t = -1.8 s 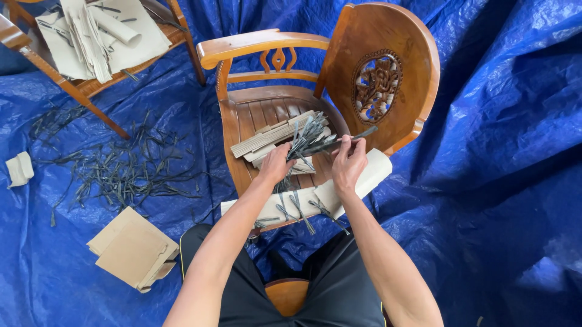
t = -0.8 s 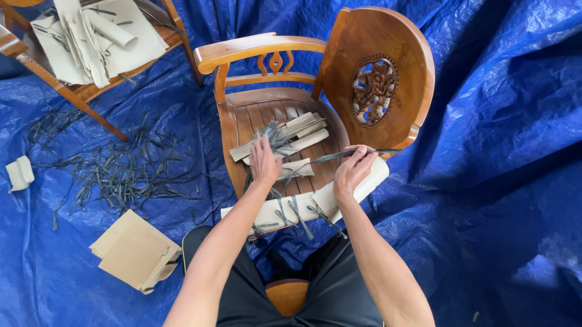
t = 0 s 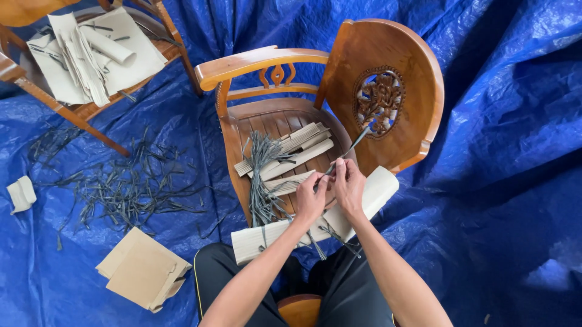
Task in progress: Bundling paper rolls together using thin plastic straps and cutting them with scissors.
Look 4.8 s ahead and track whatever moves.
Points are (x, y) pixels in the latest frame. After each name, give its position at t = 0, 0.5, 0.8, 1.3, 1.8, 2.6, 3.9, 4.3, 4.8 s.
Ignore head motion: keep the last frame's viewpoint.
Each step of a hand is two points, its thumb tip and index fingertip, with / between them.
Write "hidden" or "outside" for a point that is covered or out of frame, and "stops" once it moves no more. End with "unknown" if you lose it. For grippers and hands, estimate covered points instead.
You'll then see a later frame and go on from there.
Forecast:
single gray plastic strap: (341, 159) (334, 169) (348, 169) (441, 194) (393, 222) (376, 238) (354, 222) (359, 213) (361, 207)
left hand: (327, 176)/(329, 178) (330, 183)/(332, 180) (338, 192)/(332, 188) (354, 213)/(344, 189) (361, 211)/(357, 195) (358, 212)/(352, 195) (340, 188)/(328, 185) (352, 188)/(347, 190) (354, 204)/(359, 198)
right hand: (340, 159)/(333, 166) (332, 178)/(328, 182) (347, 170)/(341, 175) (450, 189)/(446, 191) (394, 229)/(388, 229) (351, 216)/(348, 218) (363, 204)/(353, 214) (363, 205)/(352, 216) (360, 203)/(363, 217)

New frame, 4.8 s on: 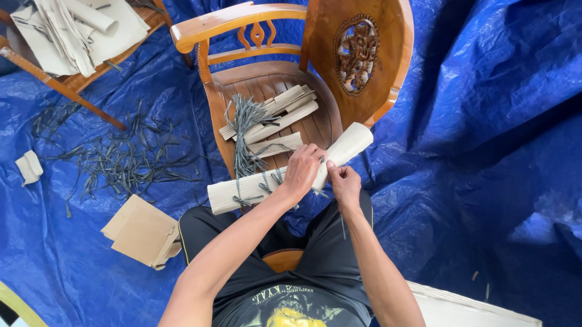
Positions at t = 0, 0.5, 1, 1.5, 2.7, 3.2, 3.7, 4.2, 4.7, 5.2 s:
left hand: (318, 161)/(323, 156) (322, 167)/(326, 164) (320, 166)/(325, 164) (325, 168)/(327, 163) outside unknown
right hand: (329, 162)/(333, 176) (334, 168)/(333, 171) (340, 177)/(330, 167) (336, 167)/(335, 163) (331, 161)/(325, 163) (329, 161)/(322, 163) (343, 168)/(343, 167) (330, 168)/(329, 161) (329, 169)/(334, 167) (328, 168)/(334, 168)

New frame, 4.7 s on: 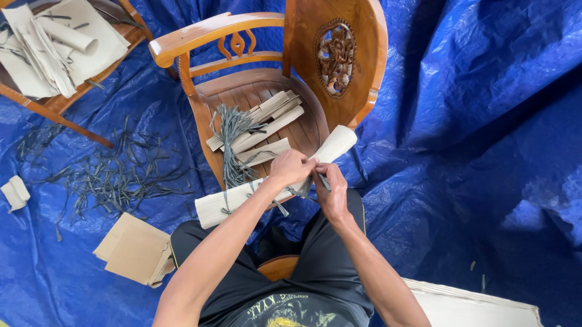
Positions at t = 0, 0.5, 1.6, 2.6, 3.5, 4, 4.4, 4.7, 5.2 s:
left hand: (317, 161)/(305, 169) (311, 164)/(311, 166) (310, 153)/(304, 151) (301, 145)/(296, 148) (301, 145)/(294, 147) (319, 167)/(313, 165) (327, 166)/(321, 164) (313, 162)/(310, 162) (313, 169)/(315, 163)
right hand: (312, 172)/(317, 170) (311, 171)/(317, 170) (320, 169)/(320, 169) (319, 179)/(319, 174) (319, 169)/(320, 168) (320, 163)/(320, 161) (319, 167)/(319, 166) (320, 163)/(318, 167) (321, 161)/(324, 165)

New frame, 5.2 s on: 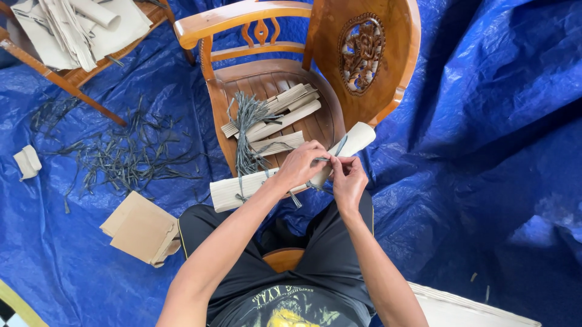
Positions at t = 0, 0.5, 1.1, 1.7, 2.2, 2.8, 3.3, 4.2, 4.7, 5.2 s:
bundle of gray plastic straps: (243, 132) (243, 132) (243, 132) (243, 132) (243, 132) (243, 132) (243, 132) (244, 138) (247, 146) (243, 118)
single gray plastic strap: (331, 157) (329, 160) (329, 159) (332, 158) (332, 158) (332, 156) (332, 161) (329, 169) stops
left hand: (324, 165)/(327, 159) (325, 167)/(328, 160) (326, 166)/(317, 151) (325, 169)/(323, 164) (327, 171)/(325, 165) (326, 170)/(320, 167) (320, 178)/(315, 172) (250, 137)/(249, 136) (259, 150)/(253, 145) (243, 111)/(241, 112)
right hand: (334, 157)/(335, 162) (330, 165)/(333, 160) (332, 166)/(334, 165) (331, 164)/(329, 168) (333, 163)/(330, 169) (333, 158)/(333, 163) (340, 154)/(344, 157) (364, 216)/(366, 220) stops

